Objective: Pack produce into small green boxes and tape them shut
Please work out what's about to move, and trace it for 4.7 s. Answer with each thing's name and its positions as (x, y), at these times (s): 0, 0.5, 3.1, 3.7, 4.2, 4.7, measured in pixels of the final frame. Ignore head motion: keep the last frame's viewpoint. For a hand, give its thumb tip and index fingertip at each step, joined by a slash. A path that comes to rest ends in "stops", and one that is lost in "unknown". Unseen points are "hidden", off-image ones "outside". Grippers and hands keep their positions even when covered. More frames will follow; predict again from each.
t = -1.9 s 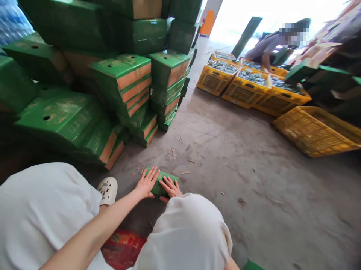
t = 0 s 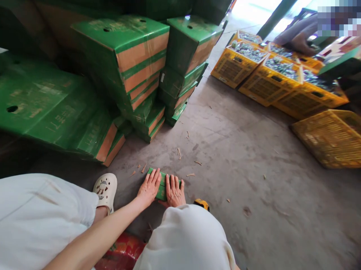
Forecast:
yellow and black tape dispenser: (201, 205) (201, 205) (173, 183) (172, 186) stops
left hand: (156, 194)/(163, 174) (156, 195)/(165, 175) (149, 178)/(154, 181) (152, 175)/(152, 177) (138, 169)/(138, 172) (130, 167)/(131, 169)
right hand: (161, 197)/(166, 175) (160, 197)/(166, 176) (161, 186)/(167, 189) (159, 187)/(167, 189) (161, 189)/(170, 191) (159, 186)/(170, 188)

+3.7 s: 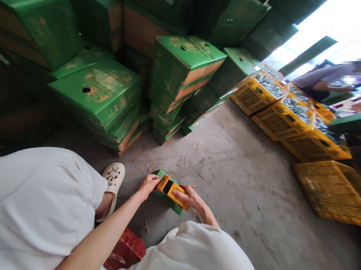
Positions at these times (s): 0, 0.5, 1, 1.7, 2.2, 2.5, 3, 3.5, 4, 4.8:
yellow and black tape dispenser: (174, 192) (175, 194) (173, 191) (173, 192) (173, 192) (173, 191) (175, 196) (182, 203) (181, 203) (188, 218)
left hand: (163, 178)/(162, 180) (150, 169)/(150, 171) (141, 164)/(142, 166) (150, 175)/(151, 173) (156, 176)/(156, 171) (155, 193)/(164, 171) (154, 197)/(167, 175) (153, 197)/(167, 176) (162, 203)/(176, 183) (160, 202)/(175, 186)
right hand: (172, 192)/(175, 195) (173, 194)/(178, 198) (170, 190)/(179, 195) (170, 189)/(178, 194) (170, 189)/(176, 195) (169, 188)/(176, 195) (174, 194)/(184, 202) (178, 201)/(188, 207) (178, 206)/(188, 211) (186, 218)/(194, 222)

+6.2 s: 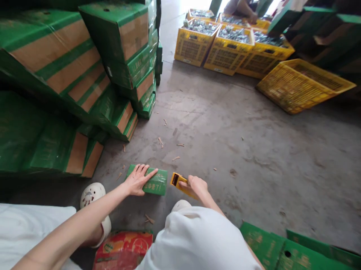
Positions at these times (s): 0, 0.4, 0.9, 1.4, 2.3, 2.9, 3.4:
small green cardboard box: (148, 180) (148, 177) (144, 176) (144, 176) (148, 176) (142, 173) (139, 172)
yellow and black tape dispenser: (185, 185) (176, 186) (167, 188) (180, 190) (174, 180) (164, 178) (176, 184)
left hand: (143, 192)/(157, 170) (151, 169)/(147, 166) (151, 178)/(150, 180) (132, 167)/(131, 170) (141, 168)/(137, 165) (146, 184)/(136, 162) (135, 179)/(128, 163)
right hand: (182, 183)/(187, 185) (174, 185)/(183, 189) (165, 187)/(173, 191) (175, 191)/(183, 193) (167, 179)/(177, 181) (159, 178)/(169, 181) (171, 184)/(180, 185)

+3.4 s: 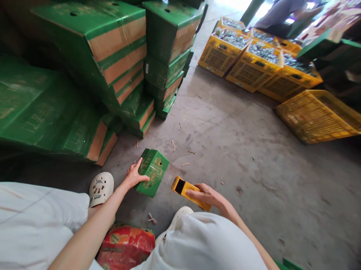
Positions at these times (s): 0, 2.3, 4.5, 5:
small green cardboard box: (152, 173) (158, 183) (159, 179) (159, 180)
yellow and black tape dispenser: (191, 194) (187, 203) (196, 200) hidden
left hand: (147, 178)/(141, 160) (153, 187)/(149, 169) (156, 193)/(156, 169) (155, 193)/(156, 168)
right hand: (187, 193)/(193, 196) (188, 205)/(194, 211) (201, 204)/(199, 206) unknown

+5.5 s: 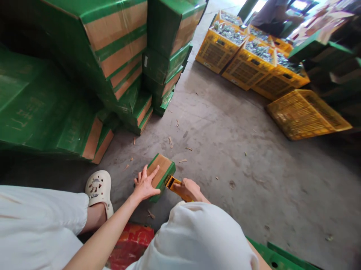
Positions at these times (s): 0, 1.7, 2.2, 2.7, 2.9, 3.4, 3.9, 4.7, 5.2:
small green cardboard box: (159, 175) (157, 177) (169, 162) (89, 90) (19, 73) outside stops
small green cardboard box: hidden hidden hidden hidden hidden hidden outside outside (266, 226)
small green cardboard box: hidden hidden hidden hidden hidden hidden outside (243, 268) (226, 204)
left hand: (156, 192)/(157, 167) (158, 169)/(147, 159) (157, 159)/(152, 146) unknown

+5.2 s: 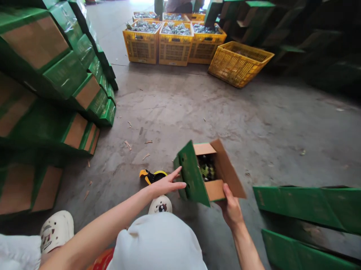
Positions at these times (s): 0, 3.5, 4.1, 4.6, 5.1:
small green cardboard box: (208, 172) (110, 189) stops
small green cardboard box: (180, 171) (173, 164) stops
left hand: (186, 187)/(182, 168) (127, 197)/(133, 184) (122, 189)/(127, 189) (128, 194)/(131, 181) (129, 195)/(133, 184)
right hand: (223, 184)/(220, 182) (134, 185)/(131, 174) stops

